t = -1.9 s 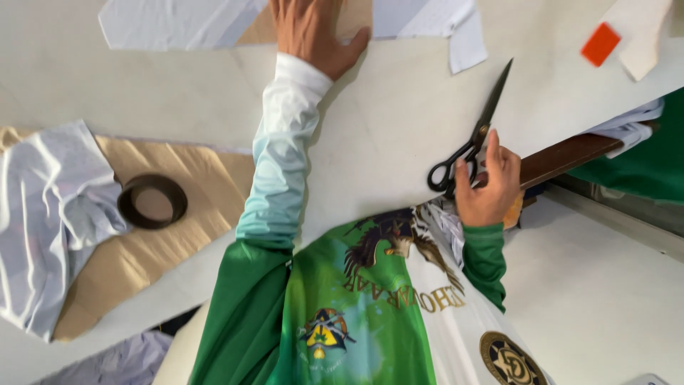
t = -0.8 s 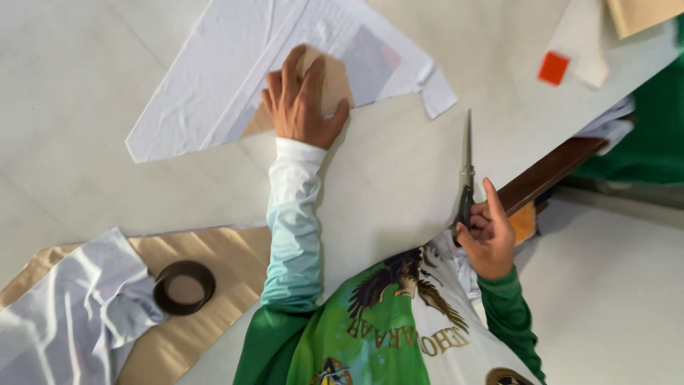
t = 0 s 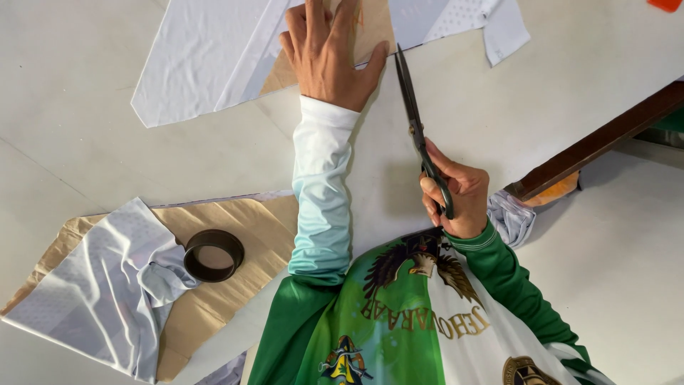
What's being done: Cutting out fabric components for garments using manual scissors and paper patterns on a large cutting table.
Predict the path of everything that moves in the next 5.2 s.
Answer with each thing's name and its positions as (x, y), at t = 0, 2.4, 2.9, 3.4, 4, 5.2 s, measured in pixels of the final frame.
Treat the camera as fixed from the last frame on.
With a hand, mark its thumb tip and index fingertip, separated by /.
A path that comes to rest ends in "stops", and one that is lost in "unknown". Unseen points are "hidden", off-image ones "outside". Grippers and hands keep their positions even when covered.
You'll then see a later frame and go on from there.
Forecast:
black tailor's scissors: (418, 136) (413, 97) (414, 88) (414, 80) (414, 67) (461, 30)
right hand: (421, 186)/(427, 143) (413, 152)/(422, 104) (418, 145)/(424, 96) (419, 136)/(422, 88) (418, 123)/(425, 80) (502, 79)/(480, 30)

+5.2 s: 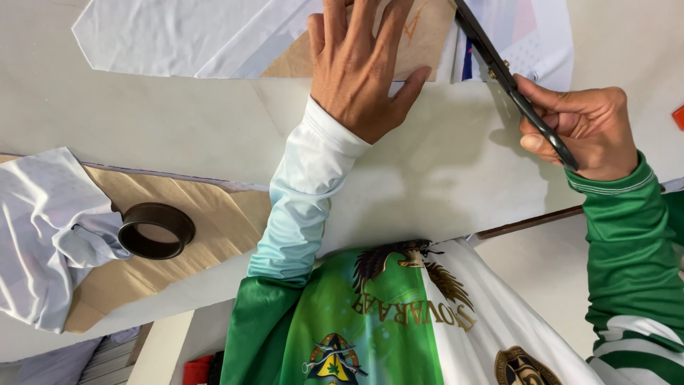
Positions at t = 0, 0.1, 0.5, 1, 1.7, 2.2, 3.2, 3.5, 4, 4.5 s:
black tailor's scissors: (503, 75) (503, 73) (503, 69) (504, 65) (497, 54) (496, 44) (484, 26) (488, 19) (478, 8) (554, 109)
small brown paper pattern: (417, 41) (417, 41) (417, 41) (417, 41) (417, 41) (417, 41) (417, 41) (417, 41) (411, 38) (378, 74)
pale printed fabric panel: (214, 34) (214, 34) (214, 34) (214, 34) (214, 34) (214, 34) (214, 34) (214, 34) (214, 34) (229, 81)
left hand: (424, 69)/outside (424, 68)/outside (423, 69)/outside (424, 67)/outside (427, 66)/outside (425, 64)/outside (425, 65)/outside (425, 65)/outside (425, 65)/outside (404, 97)/(398, 47)
right hand: (521, 146)/(521, 82) (523, 144)/(521, 78) (522, 138)/(523, 76) (523, 133)/(523, 69) (512, 122)/(516, 54) (511, 116)/(516, 49) (491, 93)/(500, 25) (495, 85)/(501, 10) (485, 74)/outside (551, 178)/(572, 119)

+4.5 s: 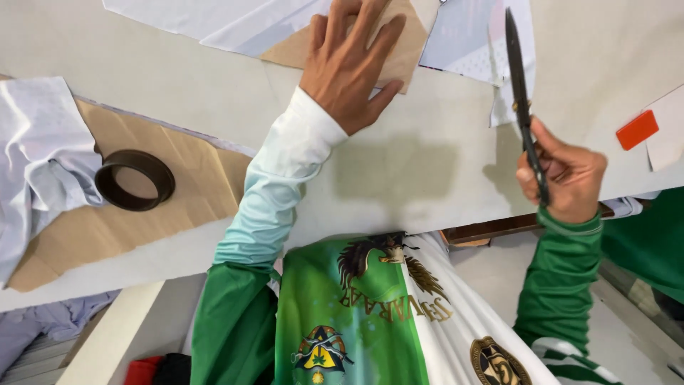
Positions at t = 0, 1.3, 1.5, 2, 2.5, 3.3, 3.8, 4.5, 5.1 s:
black tailor's scissors: (522, 109) (494, 108) (479, 101) (476, 88) (503, 39) (496, 1) outside outside (467, 5)
small brown paper pattern: (374, 43) (329, 81) (330, 75) (333, 66) stops
pale printed fabric panel: (240, 19) (303, 56) (307, 59) (333, 44) stops
left hand: (394, 81)/(394, 27) (365, 117)/(385, 80) (380, 125)/(385, 76) (356, 107)/(385, 76) (359, 116)/(387, 56) (358, 104)/(378, 64) (360, 102)/(380, 62) (360, 93)/(377, 61) (361, 83)/(373, 60)
right hand: (516, 172)/(536, 120) (517, 167)/(513, 114) (505, 156)/(497, 102) (504, 138)/(491, 87) (562, 78)/(525, 31) (571, 29)/outside (571, 14)/outside (563, 12)/outside (536, 32)/outside

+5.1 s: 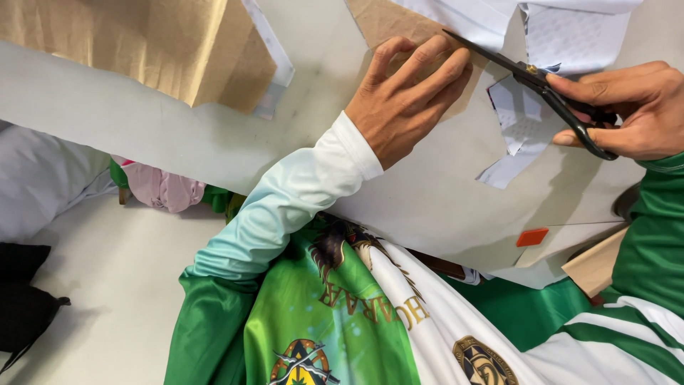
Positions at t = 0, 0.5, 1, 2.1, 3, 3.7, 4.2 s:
black tailor's scissors: (532, 79) (530, 74) (524, 71) (507, 56) (493, 41) (487, 35) (482, 31)
right hand: (557, 142)/(550, 73) (551, 137)/(544, 71) (541, 134)/(540, 67) (533, 118)/(525, 55) (534, 105)/(514, 34) (530, 98)/(506, 23) (527, 93)/(503, 21)

